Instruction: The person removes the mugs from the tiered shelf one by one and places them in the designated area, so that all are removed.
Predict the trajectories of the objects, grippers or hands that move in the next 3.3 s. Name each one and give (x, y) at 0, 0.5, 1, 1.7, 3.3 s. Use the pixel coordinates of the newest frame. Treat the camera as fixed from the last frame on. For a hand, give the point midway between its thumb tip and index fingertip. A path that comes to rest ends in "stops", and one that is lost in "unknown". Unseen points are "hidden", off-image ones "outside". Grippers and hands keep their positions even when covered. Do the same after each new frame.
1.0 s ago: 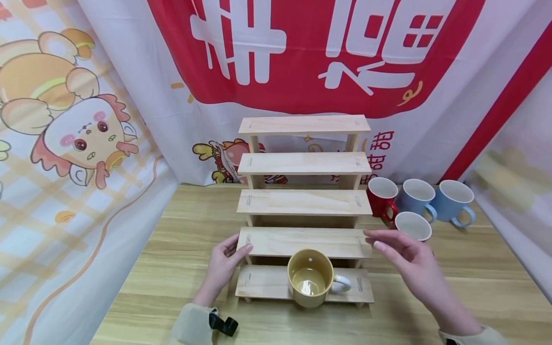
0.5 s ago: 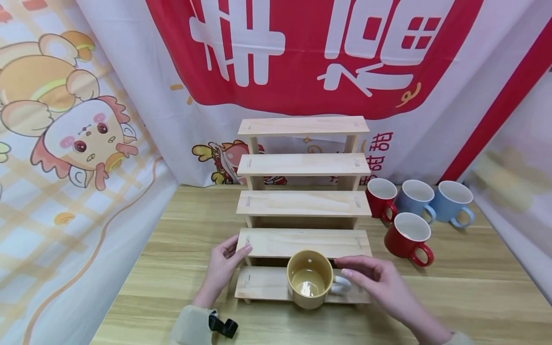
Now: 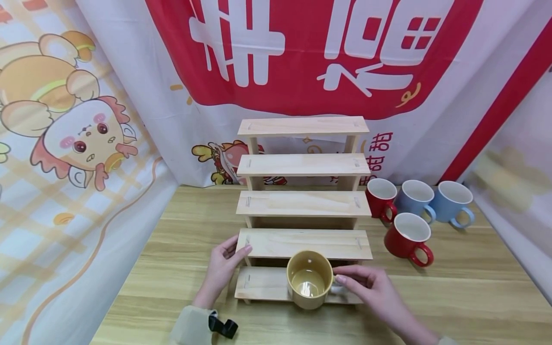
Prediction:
yellow mug with white handle: (310, 280) (311, 280) (313, 281) (327, 278) hidden
right hand: (330, 274) (330, 274) (335, 277) (350, 271) unknown

